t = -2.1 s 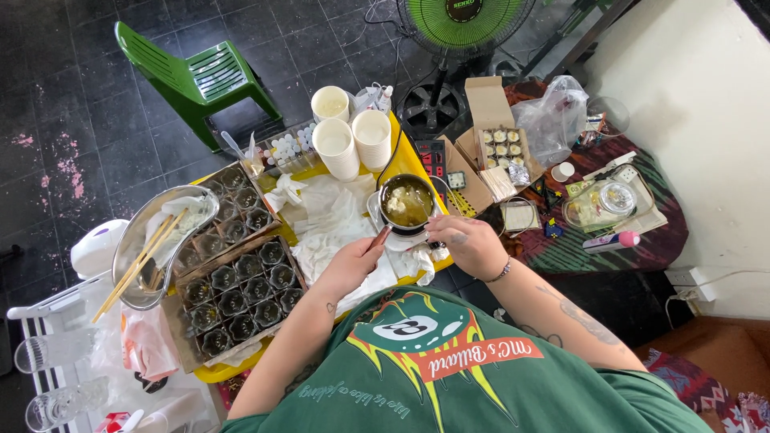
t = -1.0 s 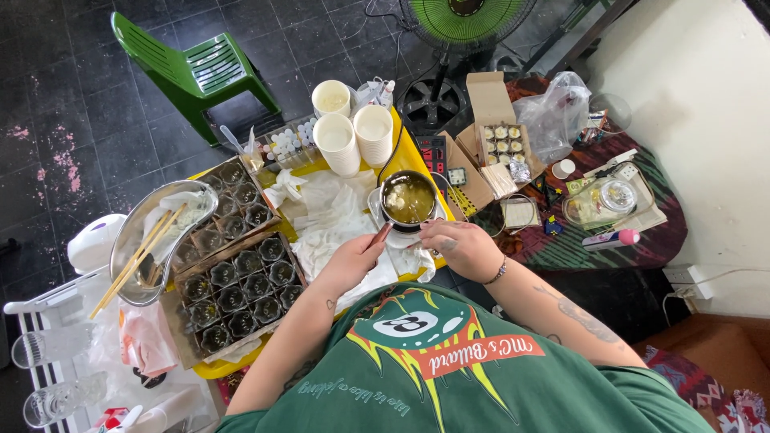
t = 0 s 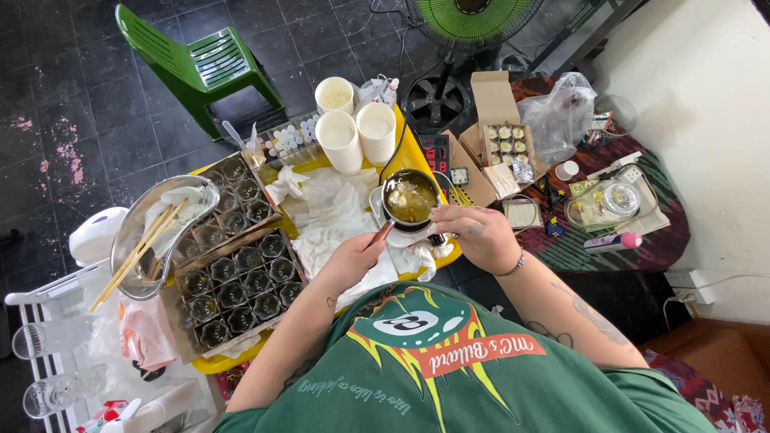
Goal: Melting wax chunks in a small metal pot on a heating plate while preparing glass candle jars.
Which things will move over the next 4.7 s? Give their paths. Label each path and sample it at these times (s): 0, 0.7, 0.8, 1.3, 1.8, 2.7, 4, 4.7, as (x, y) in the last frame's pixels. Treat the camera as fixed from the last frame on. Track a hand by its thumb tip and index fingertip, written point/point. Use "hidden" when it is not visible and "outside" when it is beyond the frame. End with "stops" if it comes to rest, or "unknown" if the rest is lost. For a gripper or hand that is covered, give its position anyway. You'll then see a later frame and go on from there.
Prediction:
thin stirring stick: (422, 209) (419, 213) (417, 210) (418, 214) (418, 216) (417, 220) (407, 201) (400, 194)
right hand: (447, 228)/(443, 227) (442, 231)/(435, 231) (440, 231)/(434, 228) (444, 232)/(435, 234) (430, 246)/(425, 250) (441, 241)/(435, 239) (411, 206)/(415, 203) (406, 186)/(406, 183)

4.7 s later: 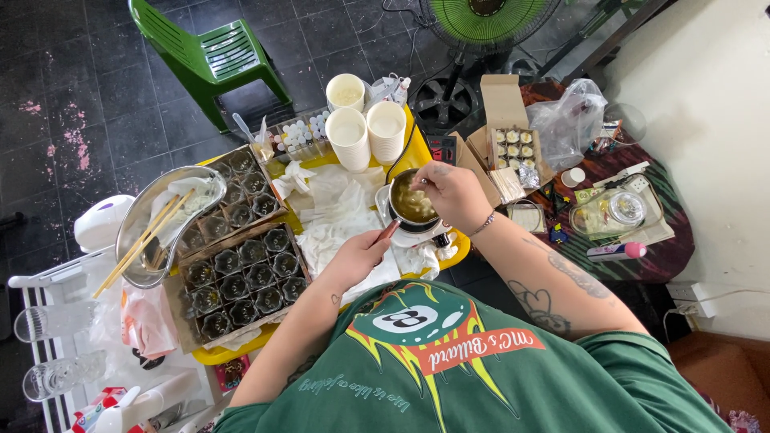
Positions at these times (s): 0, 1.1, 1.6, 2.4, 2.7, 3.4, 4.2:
thin stirring stick: (414, 192) (414, 195) (424, 192) (421, 193) (426, 193) (441, 198) (445, 224)
left hand: (389, 241)/(392, 246) (389, 241)/(390, 247) (389, 241)/(391, 248) (389, 241)/(392, 247) (392, 243)/(393, 249) (397, 255)/(395, 259) (398, 255)/(403, 255)
right hand: (420, 185)/(421, 182) (423, 194)/(420, 191) (431, 180)/(440, 179) (428, 191)/(441, 187) (436, 186)/(447, 184) (469, 206)/(467, 208) (486, 242)/(478, 245)

